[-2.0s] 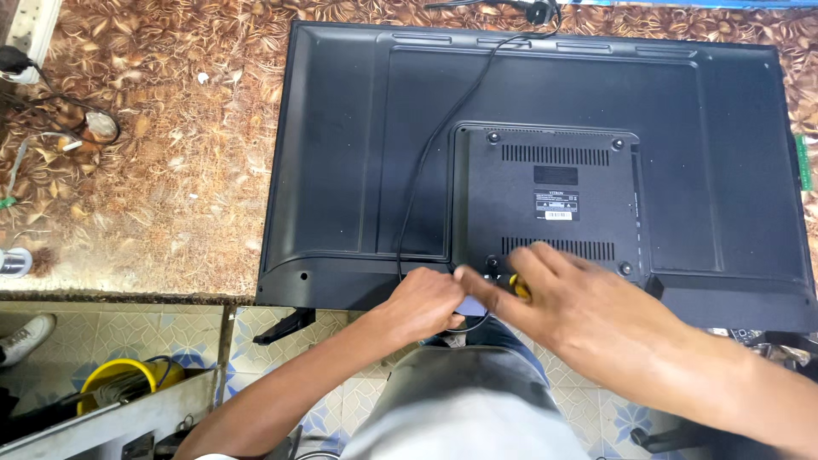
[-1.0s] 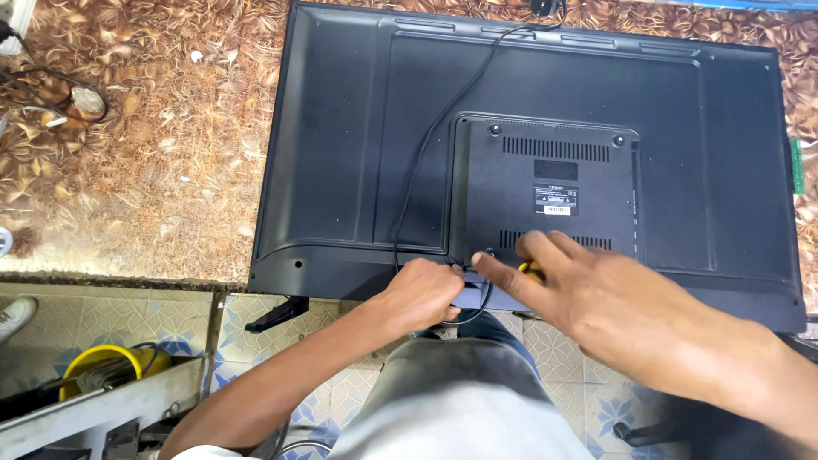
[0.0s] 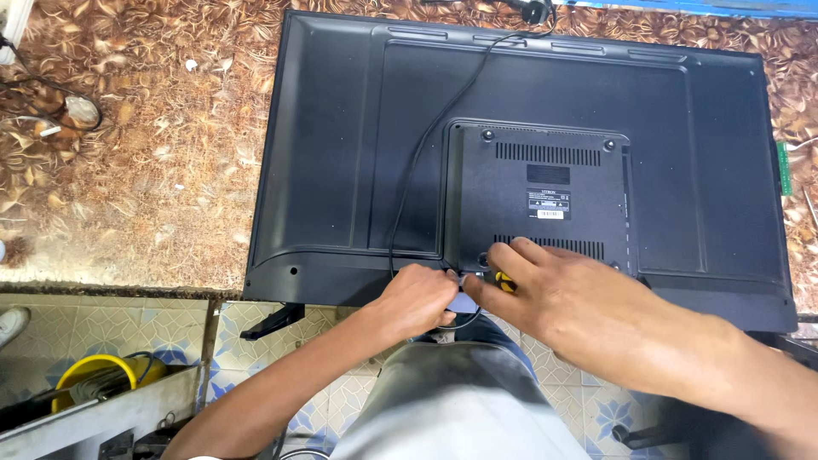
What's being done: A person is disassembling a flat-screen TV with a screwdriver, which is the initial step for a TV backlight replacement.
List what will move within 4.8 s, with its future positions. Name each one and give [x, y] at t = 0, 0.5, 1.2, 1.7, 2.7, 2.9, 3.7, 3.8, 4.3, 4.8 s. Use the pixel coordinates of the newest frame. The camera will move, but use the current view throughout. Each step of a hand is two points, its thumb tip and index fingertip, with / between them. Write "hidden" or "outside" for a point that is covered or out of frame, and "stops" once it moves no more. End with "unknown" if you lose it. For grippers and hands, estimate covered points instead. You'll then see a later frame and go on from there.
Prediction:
black and yellow screwdriver: [501, 279] [498, 271] [564, 282] [777, 407] [797, 433] [762, 431] [595, 419] [587, 415] [560, 389] [557, 344]
left hand: [450, 315]/[439, 294] [449, 312]/[439, 291] [453, 319]/[449, 276] [490, 306]/[494, 328] [571, 386]/[572, 366] [541, 387]/[546, 364] [412, 357]/[429, 338] [405, 356]/[421, 338] [350, 345]/[371, 327] [346, 336]/[378, 349]
right hand: [530, 298]/[473, 282] [565, 296]/[493, 293] [559, 303]/[585, 272] outside outside outside [683, 436]/[677, 428] [669, 431]/[666, 426] [638, 406]/[613, 390] [630, 355]/[630, 359]

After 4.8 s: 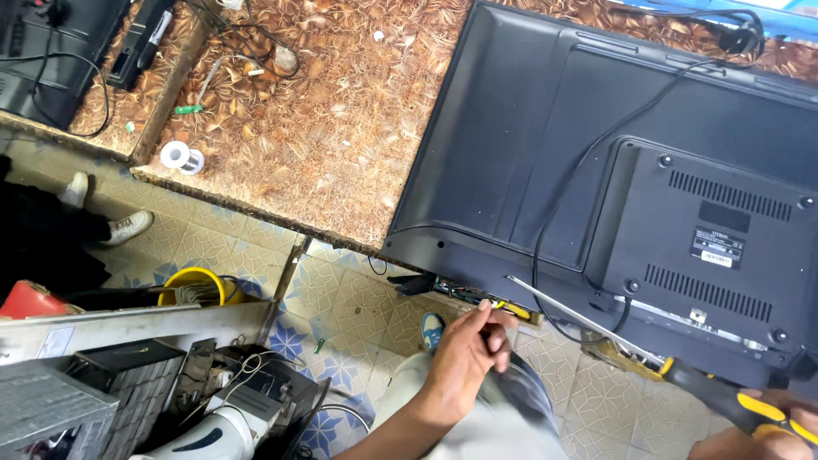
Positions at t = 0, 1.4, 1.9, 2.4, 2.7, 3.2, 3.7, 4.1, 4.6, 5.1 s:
black and yellow screwdriver: [684, 377] [559, 363] [496, 298] [500, 312] [497, 312] [504, 335] [480, 284] [455, 251] [441, 234] [425, 210]
left hand: [484, 304]/[512, 325] [399, 265]/[416, 220] [400, 267]/[414, 222] [406, 245]/[414, 223] [406, 237]/[416, 230] [407, 244]/[414, 237] [408, 273]/[424, 222] [408, 268]/[419, 220] stops
right hand: [776, 412]/[779, 416] [636, 411]/[607, 390] [532, 372]/[539, 330] [505, 363]/[554, 331] [522, 353]/[550, 334] [565, 381]/[549, 348] [496, 325]/[511, 305] [465, 283]/[474, 262] [437, 254]/[447, 251] [429, 253]/[431, 189]

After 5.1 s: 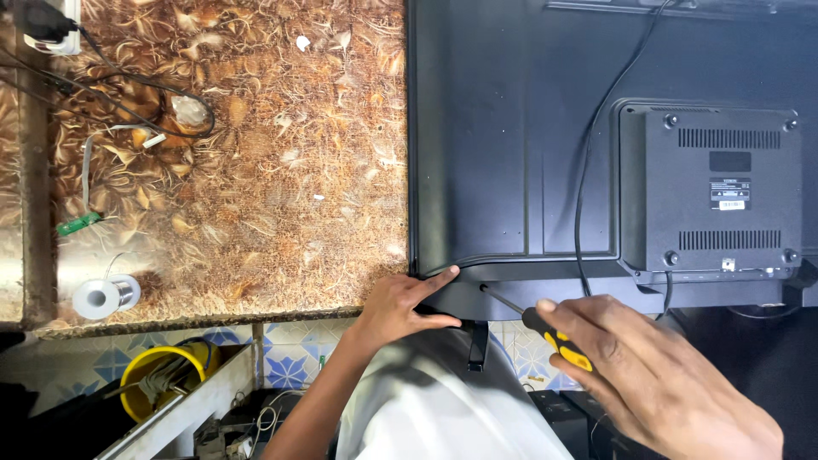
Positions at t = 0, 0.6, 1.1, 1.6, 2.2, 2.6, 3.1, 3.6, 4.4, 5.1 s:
black and yellow screwdriver: [539, 322] [538, 325] [537, 336] [524, 329] [527, 322] [529, 333] [529, 326] [532, 334] [554, 337] [532, 320]
right hand: [563, 371]/[546, 302] [596, 359]/[540, 338] [582, 379]/[522, 340] [521, 360]/[522, 299] [546, 339]/[532, 265] [542, 353]/[528, 284] [609, 350]/[515, 279] [527, 357]/[533, 284] [603, 356]/[500, 310] [561, 341]/[522, 285]

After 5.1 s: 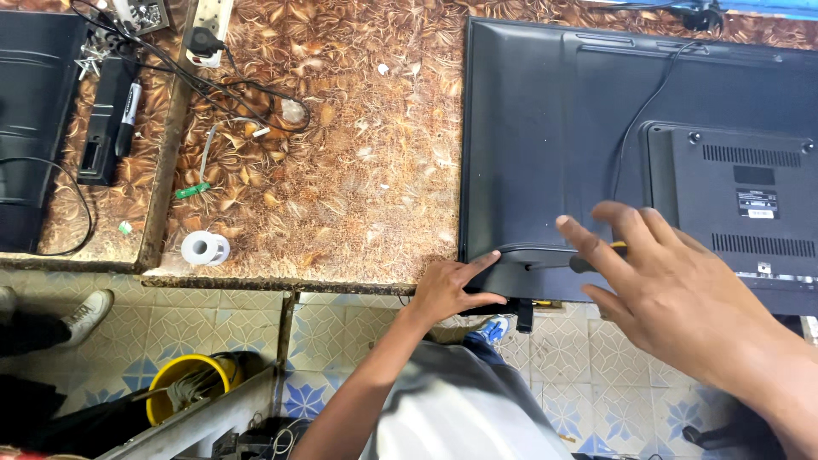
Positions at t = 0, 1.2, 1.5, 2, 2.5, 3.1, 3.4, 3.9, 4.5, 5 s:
black and yellow screwdriver: [583, 262] [580, 267] [586, 263] [582, 266] [588, 260] [590, 256] [619, 296] [602, 356] [607, 354] [611, 352]
left hand: [502, 303]/[497, 254] [504, 302]/[498, 254] [505, 304]/[500, 254] [506, 303]/[501, 255] [506, 302]/[500, 254] [503, 302]/[498, 256] [433, 254]/[451, 253] [437, 275]/[466, 252] [453, 281]/[473, 272] [459, 285]/[468, 282]
right hand: [608, 283]/[574, 229] [626, 279]/[570, 235] [631, 286]/[571, 229] [592, 268]/[597, 249] [638, 290]/[564, 264] [569, 271]/[588, 229] [630, 312]/[664, 282] [621, 376]/[671, 359] [636, 376]/[699, 363] [647, 376]/[714, 367]

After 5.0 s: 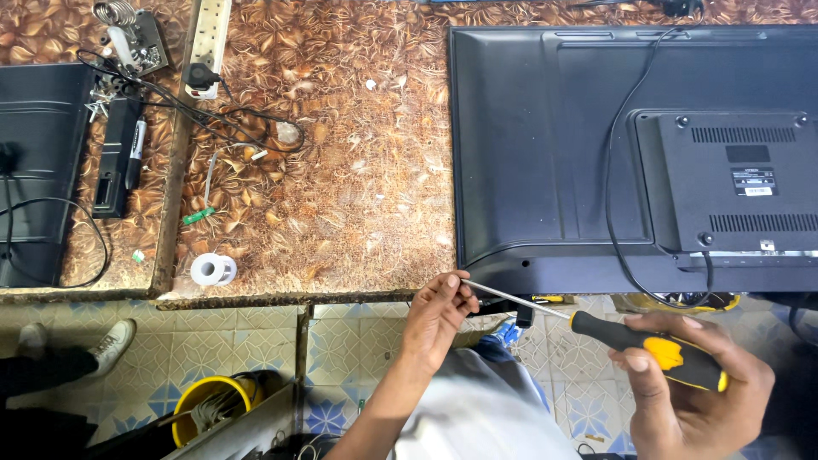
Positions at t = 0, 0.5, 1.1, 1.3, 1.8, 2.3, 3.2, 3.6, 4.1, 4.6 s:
black and yellow screwdriver: [598, 328] [600, 319] [546, 289] [530, 283] [513, 283] [489, 283] [512, 284] [494, 279] [490, 261] [493, 258]
left hand: [456, 281]/[464, 277] [450, 288]/[458, 282] [466, 298]/[452, 264] [464, 296]/[459, 269] [464, 294]/[461, 270] [464, 296]/[456, 272] [463, 294]/[458, 275] [464, 290]/[464, 276] [487, 276]/[482, 270] [485, 283]/[486, 269]
right hand: [633, 348]/[697, 333] [635, 335]/[680, 316] [560, 300]/[584, 271] [540, 292]/[562, 261] [515, 300]/[526, 263] [489, 314]/[483, 263] [561, 305]/[468, 264] [522, 289]/[480, 243] [482, 255]/[493, 200] [482, 275]/[527, 258]

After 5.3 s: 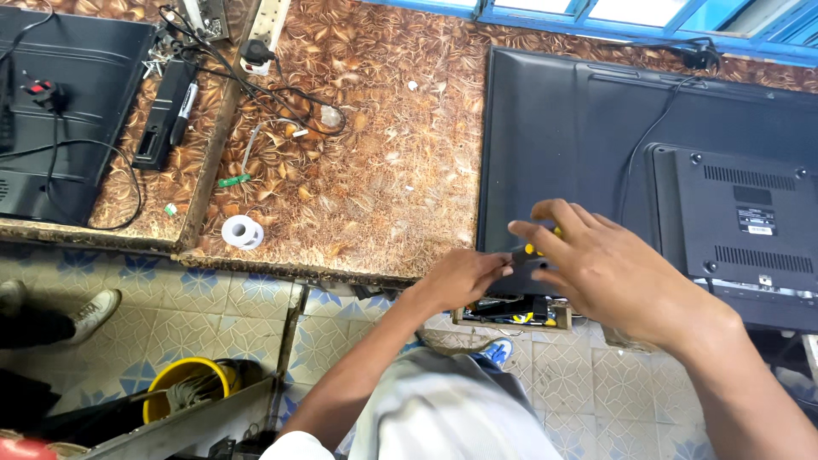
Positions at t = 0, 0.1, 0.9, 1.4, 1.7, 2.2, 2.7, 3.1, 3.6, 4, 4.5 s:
black and yellow screwdriver: [527, 252] [526, 251] [549, 265] [600, 298] [672, 381] outside outside outside outside outside outside
left hand: [506, 271]/[509, 263] [504, 271]/[507, 261] [486, 238]/[496, 254] [443, 261]/[439, 243] [512, 271]/[519, 252] [673, 342]/[674, 344] outside outside outside outside outside
right hand: [534, 275]/[518, 230] [539, 268]/[524, 245] [548, 265]/[580, 263] [602, 315]/[632, 302] [732, 427]/[729, 418] outside outside outside outside outside outside

